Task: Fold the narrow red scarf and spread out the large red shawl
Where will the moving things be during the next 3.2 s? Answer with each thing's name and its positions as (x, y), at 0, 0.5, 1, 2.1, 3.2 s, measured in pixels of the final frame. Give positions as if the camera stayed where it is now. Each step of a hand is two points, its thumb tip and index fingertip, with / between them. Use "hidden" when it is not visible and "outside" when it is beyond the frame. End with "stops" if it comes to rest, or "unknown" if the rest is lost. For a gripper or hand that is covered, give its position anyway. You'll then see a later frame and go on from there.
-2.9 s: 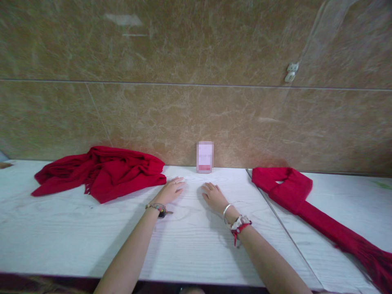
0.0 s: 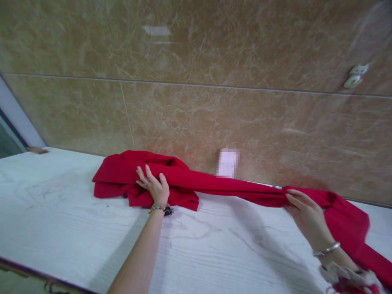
red fringed shawl: (178, 177) (196, 194) (187, 189) hidden (219, 190)
left hand: (160, 174)/(146, 165) (171, 175)/(176, 174) (171, 176)/(176, 173) (191, 183)/(195, 170) (192, 183)/(197, 173)
right hand: (286, 195)/(289, 192) (258, 196)/(255, 192) (200, 196)/(192, 183) unknown

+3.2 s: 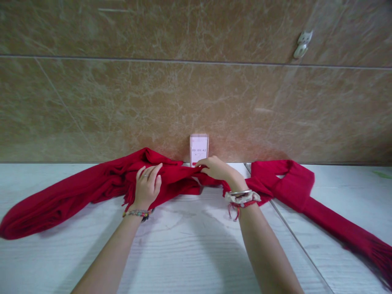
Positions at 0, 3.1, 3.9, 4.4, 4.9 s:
red fringed shawl: (187, 177) (206, 192) (209, 188) stops
crumpled red scarf: (107, 181) (107, 181) (82, 180) (89, 181) (87, 176)
left hand: (158, 175)/(163, 164) (171, 180)/(167, 168) (122, 176)/(105, 168) (79, 175)/(64, 170) (57, 174)/(50, 162)
right hand: (204, 168)/(194, 168) (213, 171)/(208, 160) (154, 197)/(157, 172) (124, 192)/(133, 161) (120, 186)/(132, 158)

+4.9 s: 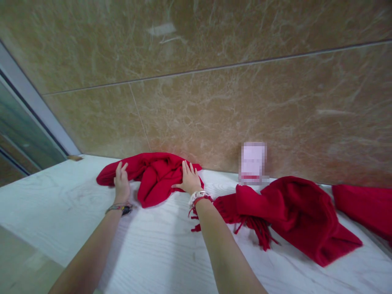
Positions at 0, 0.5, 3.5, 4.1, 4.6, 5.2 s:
red fringed shawl: (282, 212) (282, 212) (282, 212) (296, 223) (297, 228) (303, 231)
left hand: (132, 169)/(128, 159) (157, 179)/(141, 163) unknown

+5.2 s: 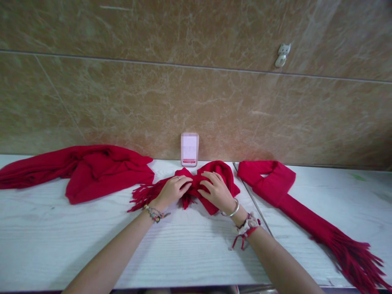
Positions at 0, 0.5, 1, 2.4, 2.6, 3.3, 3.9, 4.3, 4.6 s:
red fringed shawl: (195, 187) (194, 189) (194, 191) (189, 179) (190, 183) (190, 185) stops
left hand: (189, 183)/(193, 182) (193, 183)/(195, 182) (193, 186)/(195, 178) (145, 161)/(142, 159) (151, 166)/(150, 162) unknown
right hand: (198, 189)/(199, 186) (200, 188)/(197, 187) (198, 190)/(195, 190) (240, 167)/(236, 167) (240, 168)/(235, 168) (215, 180)/(209, 181) (226, 177)/(222, 178) (225, 172)/(225, 179) (221, 172)/(222, 173)

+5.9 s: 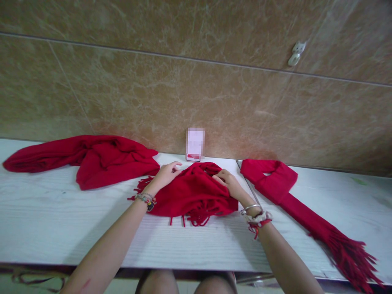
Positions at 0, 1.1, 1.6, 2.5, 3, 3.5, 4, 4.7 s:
left hand: (180, 172)/(183, 166) (150, 153)/(151, 147) (169, 170)/(166, 175) (170, 169)/(166, 174) (178, 165)/(178, 165) (182, 167)/(181, 166) (196, 164)/(194, 160) (194, 156)/(193, 157)
right hand: (213, 177)/(211, 183) (250, 161)/(248, 165) (218, 173)/(218, 171) (235, 169)/(232, 180) (197, 164)/(196, 162) (211, 152)/(211, 157) (219, 160)/(219, 166) (206, 163)/(207, 167)

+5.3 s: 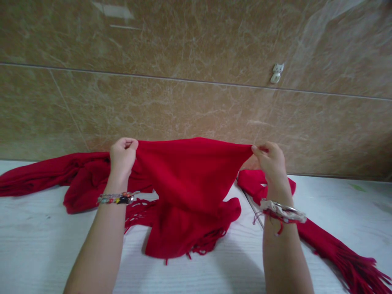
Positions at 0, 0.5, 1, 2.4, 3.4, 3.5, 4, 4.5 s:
red fringed shawl: (191, 192) (190, 212) (191, 213) stops
left hand: (137, 144)/(140, 144) (170, 181)/(161, 184) (170, 195)/(175, 198) (186, 180)/(186, 185) (189, 179)/(189, 177) (191, 178)/(192, 180) (182, 172)/(181, 177) (184, 179)/(183, 185)
right hand: (251, 146)/(251, 151) (230, 175)/(232, 180) (220, 179)/(221, 178) (220, 192)/(216, 189) (206, 179)/(210, 178) (208, 186)/(211, 181) (208, 177)/(209, 176) (207, 186)/(207, 184)

